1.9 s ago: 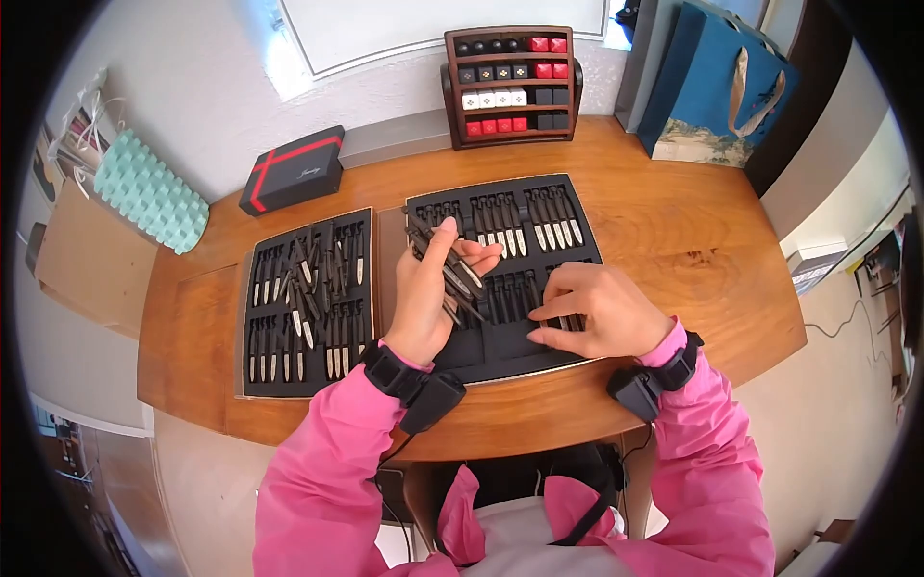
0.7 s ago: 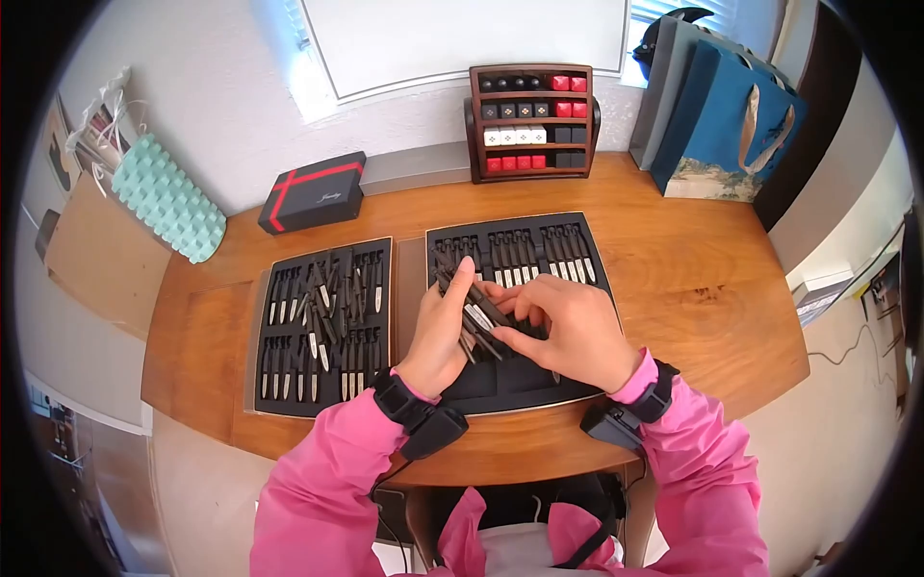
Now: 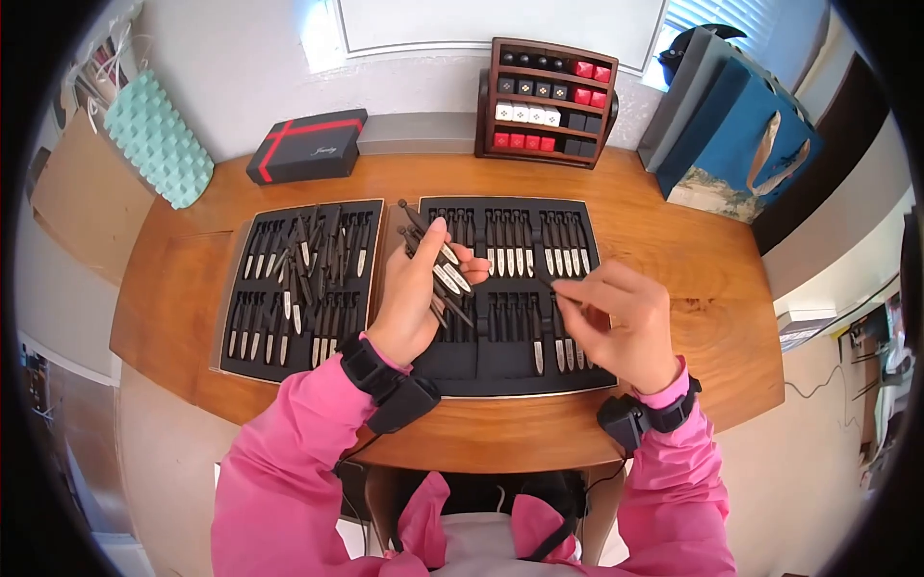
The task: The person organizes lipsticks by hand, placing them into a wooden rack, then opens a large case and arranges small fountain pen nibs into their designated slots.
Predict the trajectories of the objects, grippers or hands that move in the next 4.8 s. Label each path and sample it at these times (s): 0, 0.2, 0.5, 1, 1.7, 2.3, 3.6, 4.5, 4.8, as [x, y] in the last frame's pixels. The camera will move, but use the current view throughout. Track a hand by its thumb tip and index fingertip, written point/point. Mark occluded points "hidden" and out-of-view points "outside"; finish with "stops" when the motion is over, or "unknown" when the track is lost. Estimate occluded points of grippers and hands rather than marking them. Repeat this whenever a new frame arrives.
bunch of dark pen nibs: [439, 267] [441, 270] [445, 274] [447, 274] [450, 278] [470, 299] [460, 299] [459, 300] [474, 309]
dark silver-tipped pen nib: [573, 299] [551, 334] [521, 329] [518, 338] [518, 333] hidden [517, 344] stops
left hand: [435, 218]/[448, 240] [437, 219]/[451, 242] [442, 222]/[454, 245] [447, 226]/[464, 256] [450, 228]/[467, 257] [484, 249]/[491, 273] [481, 249]/[486, 266] [480, 249]/[487, 268] [495, 262]/[508, 281]
right hand: [566, 300]/[564, 289] [553, 338]/[549, 329] [528, 358]/[531, 350] [533, 355]/[530, 321] [527, 363]/[530, 316] [525, 362]/[532, 327] [515, 340]/[514, 304] [516, 352]/[515, 320] [522, 337]/[517, 318]

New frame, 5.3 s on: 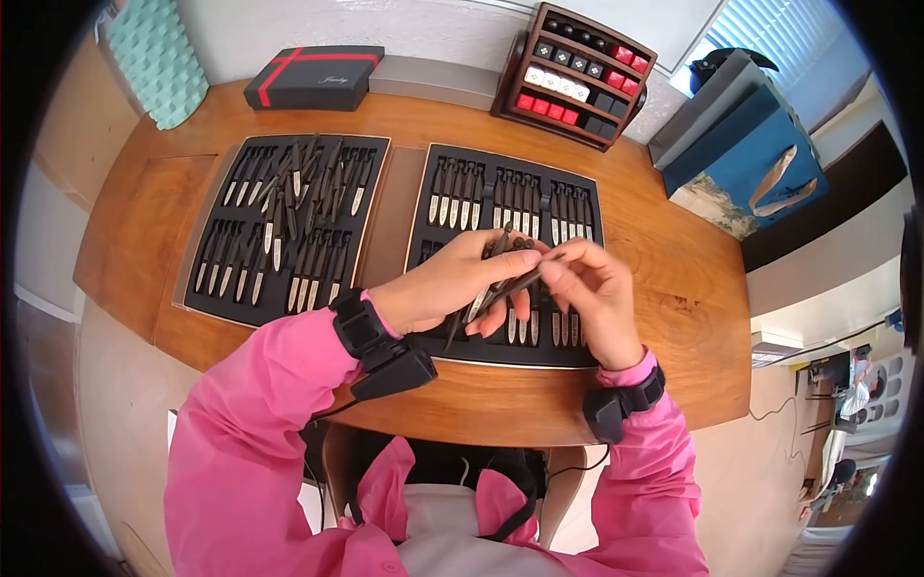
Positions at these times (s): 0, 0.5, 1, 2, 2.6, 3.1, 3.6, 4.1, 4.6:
bunch of dark pen nibs: [489, 278] [488, 265] [463, 249] [462, 254] [467, 258] [491, 281] [487, 260] [458, 244] [458, 246]
dark silver-tipped pen nib: [525, 280] [557, 254] [516, 300] [499, 304] stops
dark silver-tipped pen nib: hidden hidden hidden hidden hidden [511, 288] [558, 254] [508, 302] [491, 300]
left hand: [539, 250]/[544, 270] [539, 264]/[517, 278] [510, 216]/[493, 240] [511, 219]/[502, 241] [512, 218]/[509, 241] [539, 254]/[544, 261] [536, 259]/[522, 277] [497, 200]/[496, 230] [498, 201]/[497, 231]
right hand: [550, 268]/[548, 262] [576, 247]/[561, 243] [523, 297]/[522, 255] [506, 323]/[511, 278] [503, 328]/[512, 283] [524, 283]/[528, 272] [570, 250]/[567, 246] [516, 296]/[514, 260] [504, 307]/[502, 262]

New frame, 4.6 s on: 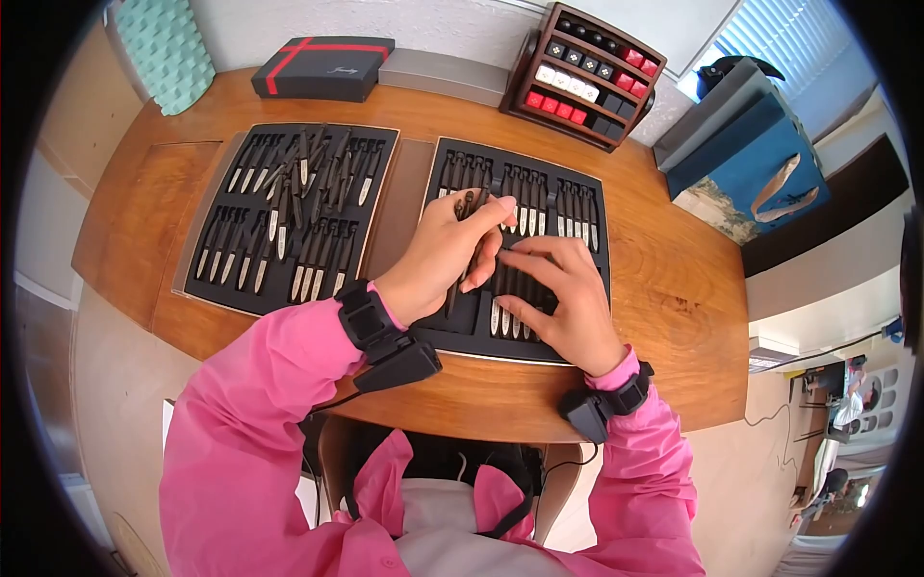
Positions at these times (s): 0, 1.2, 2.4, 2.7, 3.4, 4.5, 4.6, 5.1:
bunch of dark pen nibs: [466, 239] [469, 243] [488, 241] [499, 248] [444, 228] [448, 221] stops
dark silver-tipped pen nib: hidden hidden [569, 251] [580, 248] [534, 283] [467, 295] [467, 294] [469, 304]
left hand: [508, 196]/[505, 225] [512, 198]/[513, 228] [533, 231]/[524, 254] [547, 262]/[530, 272] [485, 178]/[490, 202] unknown
right hand: [510, 302]/[510, 256] [515, 322]/[515, 305] [608, 238]/[599, 235] [592, 245]/[582, 240] [534, 272]/[548, 263] [473, 312]/[481, 281] [472, 317]/[480, 281] [501, 297]/[503, 259]

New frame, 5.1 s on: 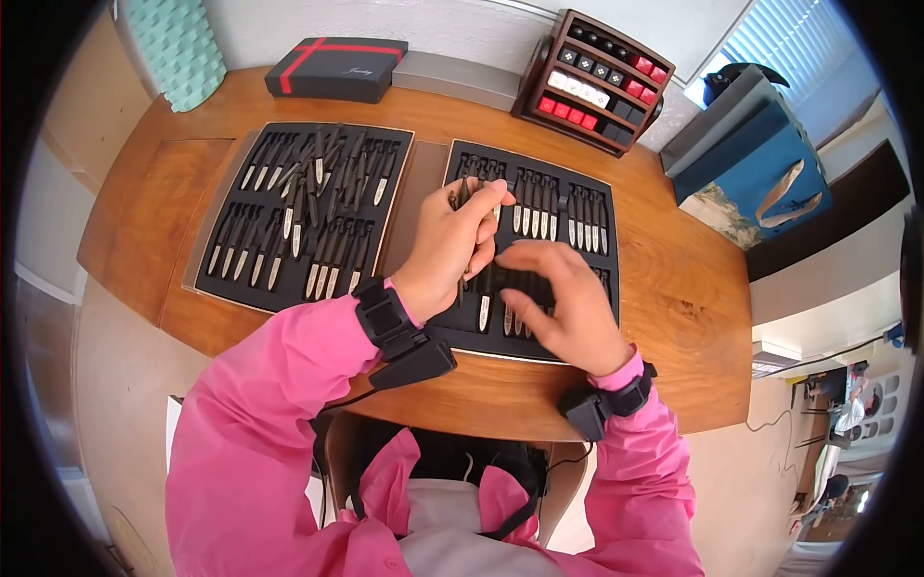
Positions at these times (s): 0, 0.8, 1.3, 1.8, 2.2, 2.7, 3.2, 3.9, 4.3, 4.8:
bunch of dark pen nibs: [463, 221] [464, 225] [502, 272] [515, 249] [435, 198] [432, 198] [454, 226] [488, 269] [469, 242] [461, 207]
dark silver-tipped pen nib: hidden hidden [530, 272] [574, 252] [548, 260] [482, 280] [473, 286] [479, 296] stops
dark silver-tipped pen nib: hidden hidden hidden hidden hidden hidden hidden [515, 249] [573, 234] [503, 242]
left hand: [500, 180]/[505, 206] [504, 183]/[511, 208] [556, 226]/[567, 258] [561, 253]/[542, 280] [467, 145]/[476, 174] [456, 150]/[469, 176] unknown
right hand: [515, 297]/[517, 260] [539, 290]/[535, 277] [543, 262]/[536, 251] [591, 236]/[587, 244] [551, 256]/[559, 250] [482, 291]/[493, 237] [479, 311]/[481, 274] [531, 253]/[533, 228] [603, 217]/[594, 221] [536, 257]/[532, 250]

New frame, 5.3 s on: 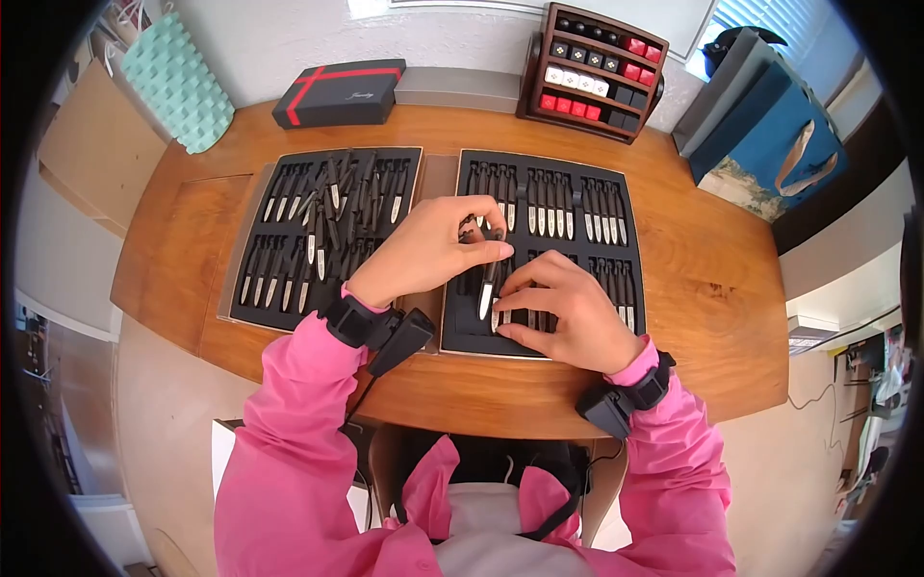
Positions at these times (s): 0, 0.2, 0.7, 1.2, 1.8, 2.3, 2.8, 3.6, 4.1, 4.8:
bunch of dark pen nibs: [469, 231] [468, 233] [468, 225] [469, 224] [497, 282] hidden hidden hidden hidden hidden
dark silver-tipped pen nib: [489, 280] [488, 285] [486, 293] [487, 295] [498, 294] [511, 292] stops
dark silver-tipped pen nib: hidden hidden hidden hidden hidden [524, 264] [474, 279] [480, 284] stops
dark silver-tipped pen nib: hidden hidden hidden hidden hidden [538, 249] [511, 273] [484, 329] [485, 326] [483, 220]
left hand: [505, 255]/[495, 236] [499, 265]/[484, 245] [488, 264]/[480, 237] [485, 265]/[478, 241] [502, 189]/[543, 223] [531, 252]/[528, 230] [484, 267]/[482, 250] [478, 275]/[469, 237] [479, 271]/[466, 240] [472, 202]/[472, 192]
right hand: [512, 330]/[507, 310] [510, 331]/[503, 308] [502, 345]/[490, 316] [502, 343]/[490, 313] [498, 311]/[496, 303] [524, 282]/[521, 293] [517, 310]/[506, 297] [500, 345]/[487, 322] [499, 344]/[485, 322] [510, 303]/[515, 286]

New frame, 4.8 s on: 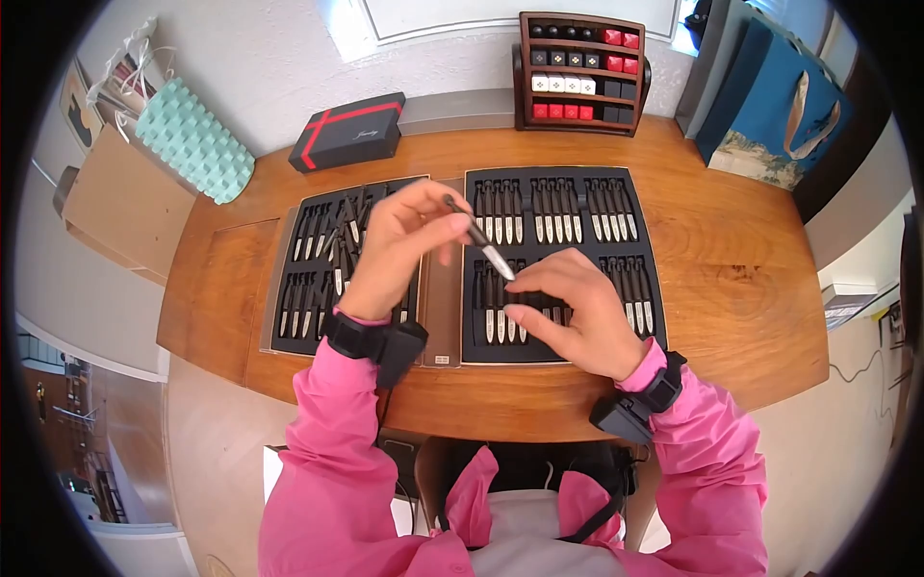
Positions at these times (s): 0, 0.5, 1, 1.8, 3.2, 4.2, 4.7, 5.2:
large open black nib case: [445, 265] [445, 265] [445, 265] [445, 265] [446, 267] [673, 259] [669, 255] [662, 249]
dark silver-tipped pen nib: [479, 238] [477, 303] [479, 302] [478, 305] hidden hidden hidden hidden
left hand: [467, 223]/[467, 213] [481, 287]/[482, 267] [479, 292]/[485, 251] [483, 284]/[472, 254] [451, 250]/[456, 237] [505, 261]/[482, 220] [519, 224]/[514, 176] [514, 228]/[513, 189]
right hand: [515, 312]/[520, 295] [510, 352]/[495, 325] [503, 368]/[490, 333] [508, 356]/[495, 318] [477, 374]/[459, 325] [697, 342]/[704, 316] [627, 306]/[654, 262] [623, 288]/[649, 248]

